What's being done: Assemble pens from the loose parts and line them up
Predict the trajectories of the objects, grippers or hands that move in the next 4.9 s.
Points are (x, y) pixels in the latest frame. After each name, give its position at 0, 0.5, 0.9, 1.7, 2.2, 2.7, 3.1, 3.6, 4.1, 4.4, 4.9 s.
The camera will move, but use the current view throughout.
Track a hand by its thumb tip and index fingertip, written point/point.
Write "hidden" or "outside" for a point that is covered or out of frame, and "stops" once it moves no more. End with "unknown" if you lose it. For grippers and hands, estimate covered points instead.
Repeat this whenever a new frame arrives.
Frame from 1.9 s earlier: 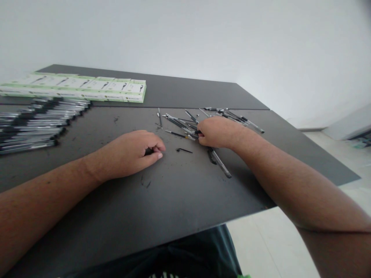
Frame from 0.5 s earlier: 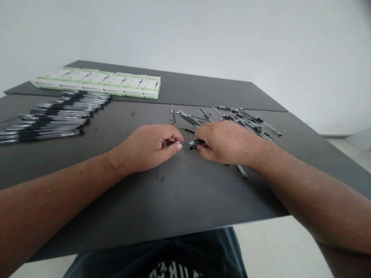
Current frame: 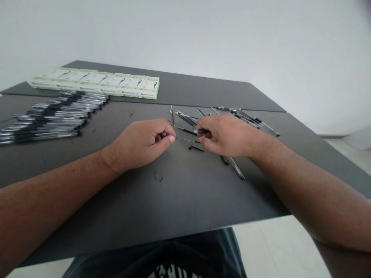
clear pen barrel with black grip: (202, 132) (207, 121) (207, 122) (206, 123) (200, 128) (191, 140) (191, 140) stops
thin ink refill: (185, 140) (178, 124) (176, 122) (176, 123) (184, 129) hidden hidden hidden hidden hidden hidden
left hand: (171, 139)/(170, 139) (157, 123)/(155, 127) (155, 120)/(153, 125) (156, 121)/(154, 126) (167, 133)/(167, 132) (175, 143)/(177, 141) (172, 142)/(173, 143) stops
right hand: (202, 139)/(200, 136) (212, 122)/(206, 124) (212, 123)/(206, 126) (211, 124)/(205, 126) (204, 130)/(198, 130) (193, 143)/(185, 141) (192, 144)/(185, 141) (197, 143)/(195, 140) (193, 139)/(190, 139) stops

